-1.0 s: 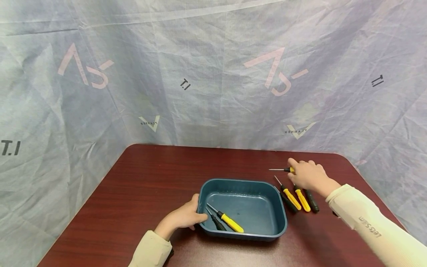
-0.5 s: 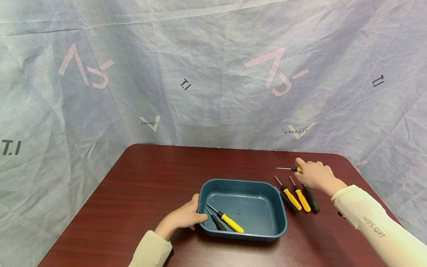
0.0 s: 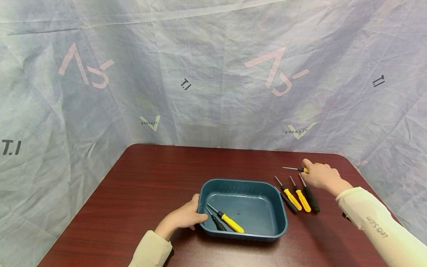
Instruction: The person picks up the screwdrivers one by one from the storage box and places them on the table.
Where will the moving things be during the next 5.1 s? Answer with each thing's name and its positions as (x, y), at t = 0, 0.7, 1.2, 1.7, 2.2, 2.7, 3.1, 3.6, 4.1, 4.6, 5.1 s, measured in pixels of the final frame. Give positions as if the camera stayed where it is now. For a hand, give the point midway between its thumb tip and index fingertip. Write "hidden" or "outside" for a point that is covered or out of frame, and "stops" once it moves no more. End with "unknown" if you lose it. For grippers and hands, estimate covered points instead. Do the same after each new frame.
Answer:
yellow-handled screwdriver: (305, 171) (312, 171) (315, 172) (317, 174) (318, 176) (322, 185) (319, 188) (317, 191) stops
right hand: (305, 173) (311, 173) (315, 172) (318, 174) (318, 178) (318, 182) (314, 185) (314, 188) (314, 190) stops

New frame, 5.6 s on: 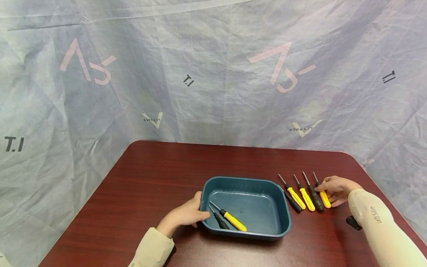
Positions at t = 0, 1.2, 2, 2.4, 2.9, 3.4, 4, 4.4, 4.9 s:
right hand: (320, 191) (323, 179) (310, 172) (302, 171) (294, 171) (286, 172) (275, 176) (266, 180) (255, 186)

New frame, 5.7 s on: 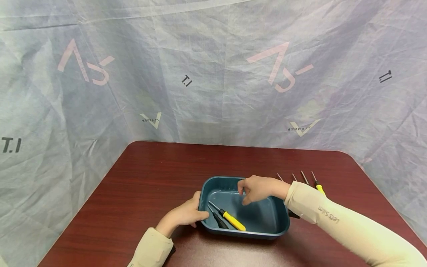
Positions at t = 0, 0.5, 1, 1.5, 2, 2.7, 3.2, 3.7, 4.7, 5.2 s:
yellow-handled screwdriver: (228, 217) (228, 217) (228, 217) (227, 217) (228, 215) (228, 213) (229, 208) (231, 203) (239, 193) (245, 188)
right hand: (242, 201) (234, 210) (231, 216) (230, 218) (231, 219) (230, 218) (229, 214) (231, 210) (238, 195) (245, 188)

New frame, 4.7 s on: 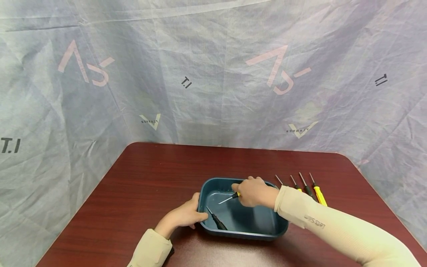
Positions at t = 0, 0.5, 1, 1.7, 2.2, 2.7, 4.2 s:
yellow-handled screwdriver: (238, 194) (244, 189) (251, 183) (262, 177) (271, 172) (281, 169) (307, 165)
right hand: (237, 196) (244, 189) (251, 185) (262, 178) (272, 174) (281, 170) (306, 164)

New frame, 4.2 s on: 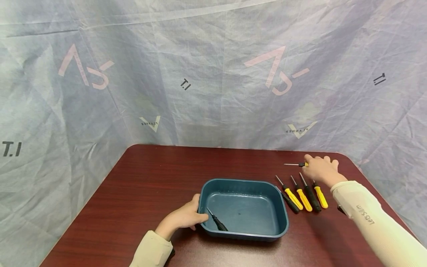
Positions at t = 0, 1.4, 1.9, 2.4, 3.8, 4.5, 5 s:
yellow-handled screwdriver: (306, 165) hidden hidden (334, 185) (328, 189) stops

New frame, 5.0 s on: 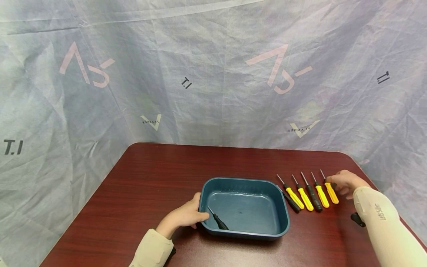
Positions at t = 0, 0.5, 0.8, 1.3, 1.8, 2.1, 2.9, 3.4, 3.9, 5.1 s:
right hand: (332, 181) (330, 176) (325, 174) (313, 170) (297, 168) (290, 168) (272, 176) (264, 180) (252, 190) (226, 206)

